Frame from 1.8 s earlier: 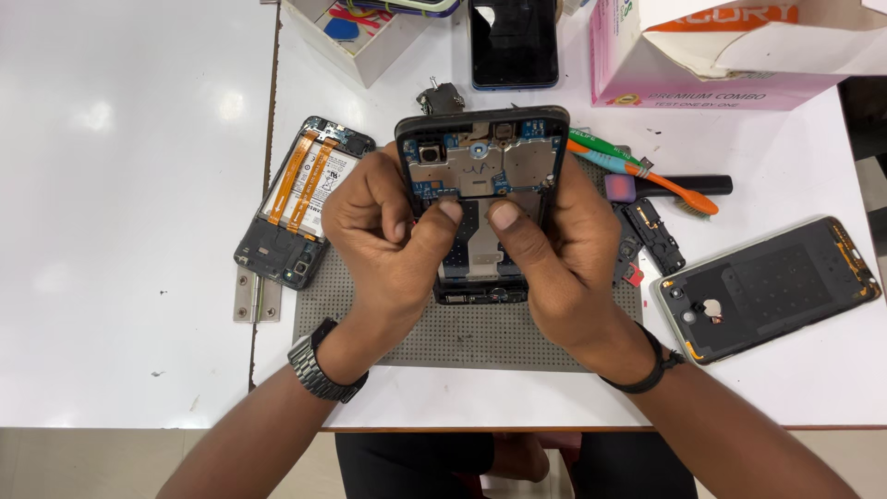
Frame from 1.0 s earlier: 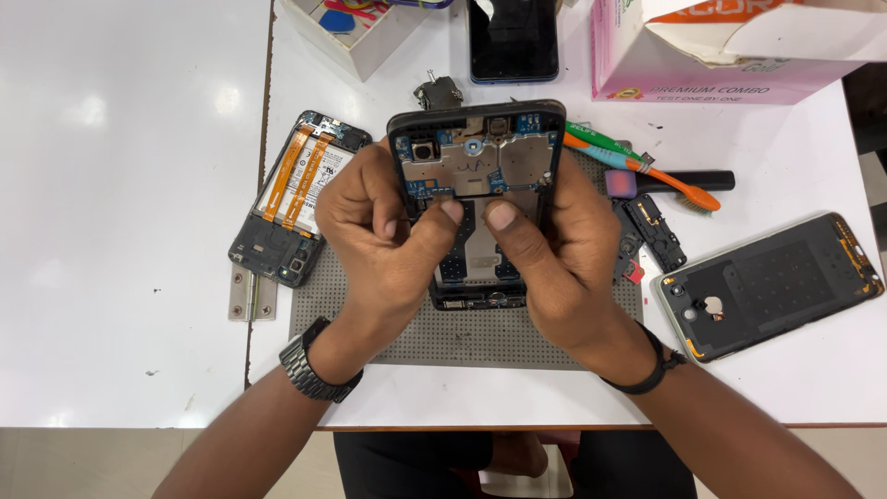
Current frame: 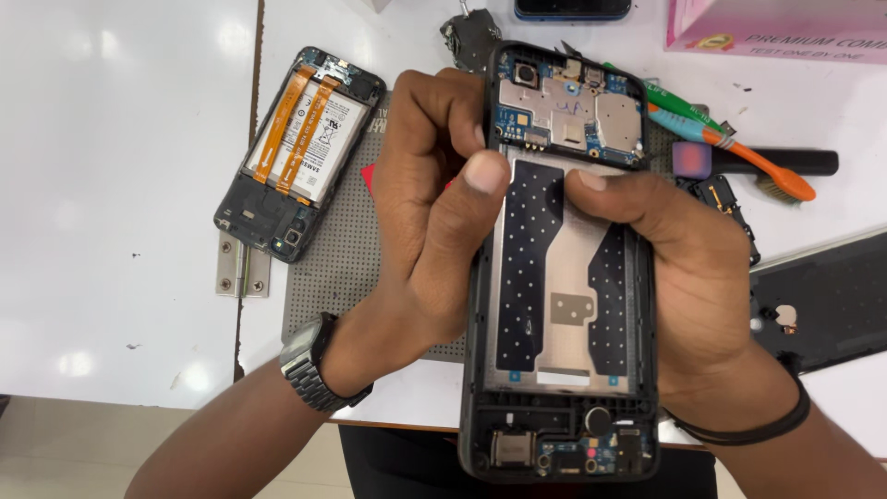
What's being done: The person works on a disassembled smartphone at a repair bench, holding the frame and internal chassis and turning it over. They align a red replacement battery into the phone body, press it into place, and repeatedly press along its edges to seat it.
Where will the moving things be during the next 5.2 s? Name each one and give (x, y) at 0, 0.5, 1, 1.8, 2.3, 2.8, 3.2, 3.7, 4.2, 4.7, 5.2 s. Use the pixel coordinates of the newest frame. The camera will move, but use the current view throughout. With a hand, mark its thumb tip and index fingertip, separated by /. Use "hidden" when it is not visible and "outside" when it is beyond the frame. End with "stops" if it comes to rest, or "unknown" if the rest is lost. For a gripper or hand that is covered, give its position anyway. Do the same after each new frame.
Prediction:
black smartphone chassis with exposed circuit board: (565, 247) (573, 248) (538, 239) (538, 237) (530, 219) (578, 206) (595, 214) (576, 226) (531, 238) (540, 228) (536, 230)
left hand: (488, 168)/(472, 166) (495, 161)/(475, 162) (489, 171)/(458, 163) (505, 198)/(468, 176) (472, 171)/(422, 112) (541, 177)/(504, 98) (565, 210)/(535, 114) (546, 213)/(508, 153) (506, 217)/(481, 166) (520, 217)/(492, 163) (476, 212)/(490, 164)
right hand: (604, 182)/(532, 176) (600, 168)/(536, 172) (559, 187)/(515, 171) (553, 166)/(505, 136) (572, 156)/(534, 107) (603, 176)/(606, 126) (627, 184)/(621, 137) (598, 208)/(604, 148) (552, 215)/(555, 159) (588, 199)/(566, 162) (589, 190)/(564, 156)

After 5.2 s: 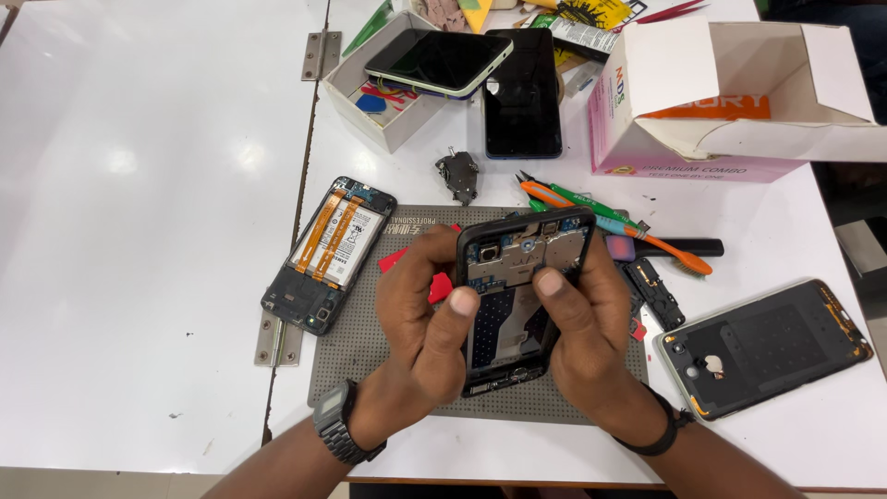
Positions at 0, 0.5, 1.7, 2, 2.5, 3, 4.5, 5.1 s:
left hand: (466, 292)/(476, 258) (441, 265)/(472, 238) (483, 274)/(474, 222) (483, 272)/(469, 224) (490, 275)/(475, 229) (490, 274)/(475, 229) (490, 282)/(474, 236) (495, 281)/(470, 239)
right hand: (553, 276)/(532, 251) (572, 261)/(524, 225) (583, 246)/(520, 241) (576, 243)/(512, 240) (594, 260)/(538, 258) (587, 244)/(542, 261) (591, 253)/(540, 266) (597, 255)/(564, 287)

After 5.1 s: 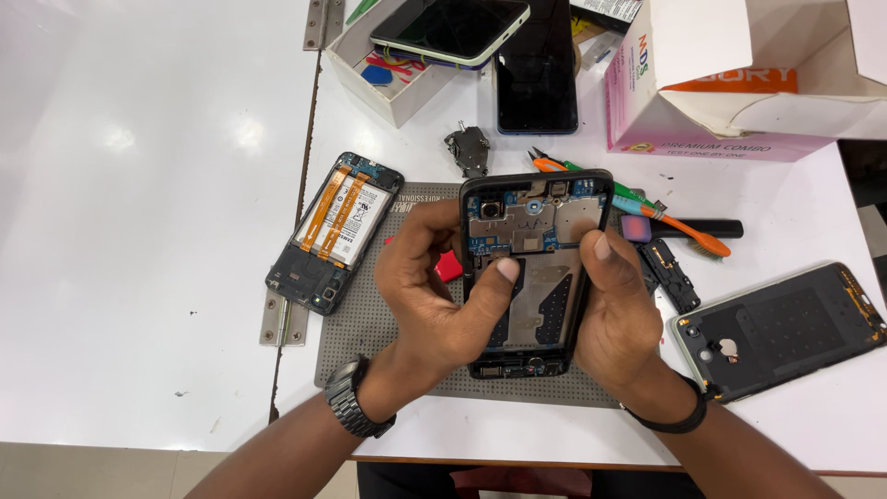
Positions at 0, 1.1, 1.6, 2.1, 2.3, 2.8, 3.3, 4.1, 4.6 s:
black smartphone chassis with exposed circuit board: (529, 281) (536, 281) (544, 285) (539, 287) (536, 288) (537, 289) (542, 289) (552, 287) (542, 283)
left hand: (505, 262)/(479, 218) (511, 262)/(480, 239) (526, 274)/(492, 254) (528, 273)/(504, 251) (526, 274)/(506, 252) (522, 278)/(506, 241) (515, 279)/(500, 246) (527, 285)/(501, 263) (522, 273)/(500, 243)
right hand: (610, 235)/(574, 268) (621, 233)/(568, 224) (627, 237)/(566, 231) (623, 240)/(559, 238) (619, 243)/(556, 235) (622, 242)/(562, 236) (628, 245)/(569, 240) (642, 248)/(583, 232) (670, 242)/(564, 216)

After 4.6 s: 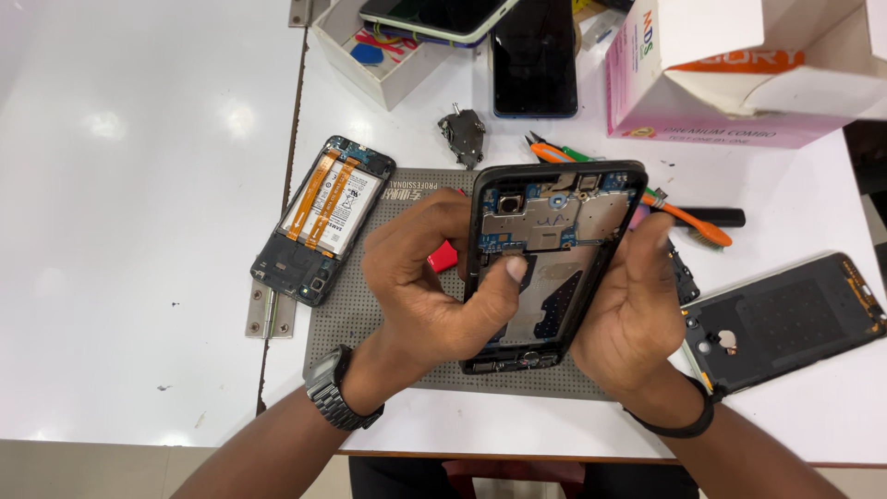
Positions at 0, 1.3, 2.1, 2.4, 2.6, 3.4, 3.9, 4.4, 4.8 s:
black smartphone chassis with exposed circuit board: (538, 273) (525, 261) (473, 181) (500, 187) (508, 192) (495, 209) (505, 216) (497, 231) (471, 241)
left hand: (517, 262)/(496, 231) (504, 238)/(479, 223) (433, 159)/(429, 152) (430, 175)/(493, 151) (431, 151)/(543, 121) (413, 157)/(553, 107) (420, 175)/(565, 131) (406, 208)/(556, 161) (357, 220)/(511, 178)
right hand: (670, 231)/(561, 203) (661, 194)/(526, 208) (500, 294)/(482, 224) (514, 347)/(496, 259) (526, 377)/(502, 277) (513, 414)/(489, 281) (528, 416)/(507, 330) (512, 435)/(493, 343) (490, 437)/(481, 313)

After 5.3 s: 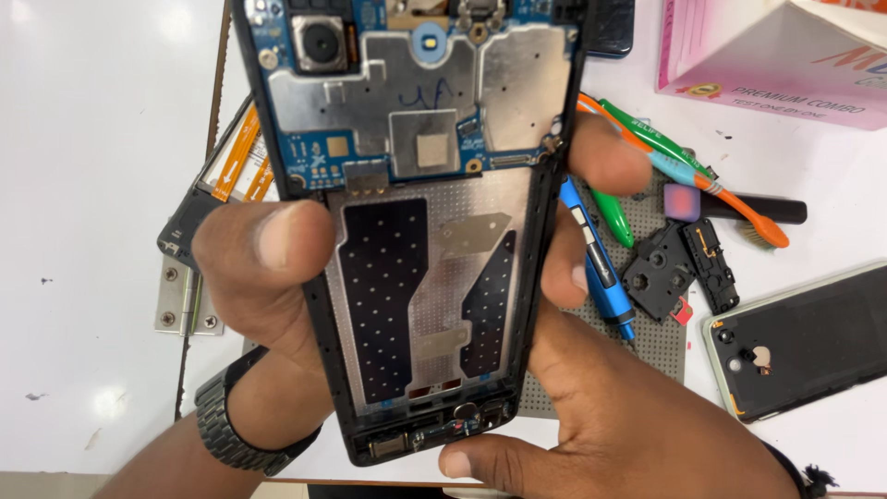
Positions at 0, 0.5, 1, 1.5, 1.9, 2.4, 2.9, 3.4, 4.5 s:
black smartphone chassis with exposed circuit board: (423, 229) (419, 234) (420, 227) (428, 195) (445, 189) (448, 187) (451, 194) (429, 177) (454, 194)
left hand: (254, 214)/(499, 158) (271, 213)/(506, 159) (303, 189)/(531, 138) (330, 164)/(515, 119) (351, 176)/(529, 114) (363, 165)/(524, 115) (370, 178)/(534, 118) (326, 137)/(534, 102) (365, 163)/(543, 134)
right hand: (453, 455)/(429, 332) (448, 454)/(420, 314) (444, 441)/(423, 283) (444, 389)/(436, 286) (447, 368)/(436, 305) (440, 359)/(433, 295) (471, 295)/(445, 296) (454, 286)/(455, 298) (488, 271)/(506, 311)

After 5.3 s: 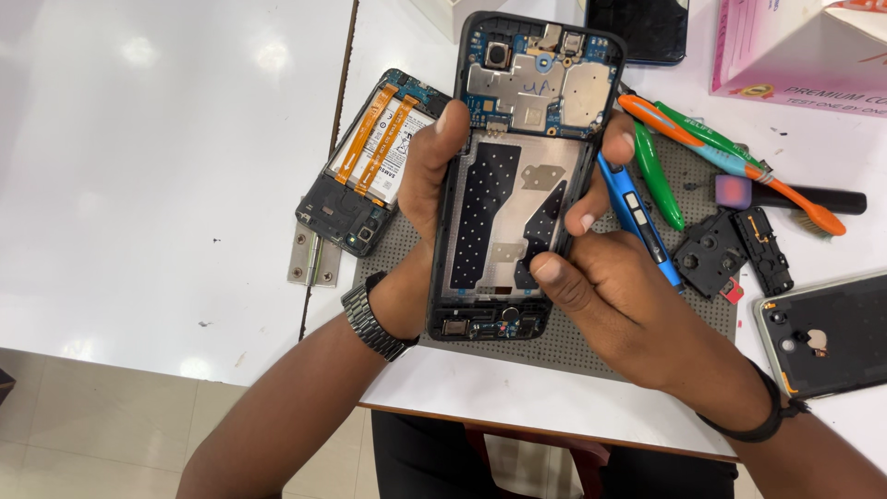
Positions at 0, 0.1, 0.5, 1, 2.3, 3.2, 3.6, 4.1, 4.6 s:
black smartphone chassis with exposed circuit board: (517, 180) (517, 180) (489, 167) (519, 137) (610, 133) (404, 62) (426, 70) (382, 70) (428, 91)
red replacement battery: hidden hidden (535, 179) (535, 179) (535, 179) (535, 179) (518, 213) (568, 198) (584, 268)
left hand: (446, 113)/(597, 112) (452, 121)/(594, 116) (475, 149)/(489, 56) (407, 174)/(453, 30) (544, 100)/(533, 45) (347, 48)/outside (374, 54)/outside (314, 52)/outside (372, 68)/outside
right hand: (540, 263)/(572, 302) (532, 264)/(575, 302) (533, 255)/(530, 177) (549, 282)/(503, 216) (621, 226)/(598, 165) (497, 250)/(507, 153) (504, 258)/(531, 167) (546, 202)/(591, 181) (561, 330)/(582, 311)

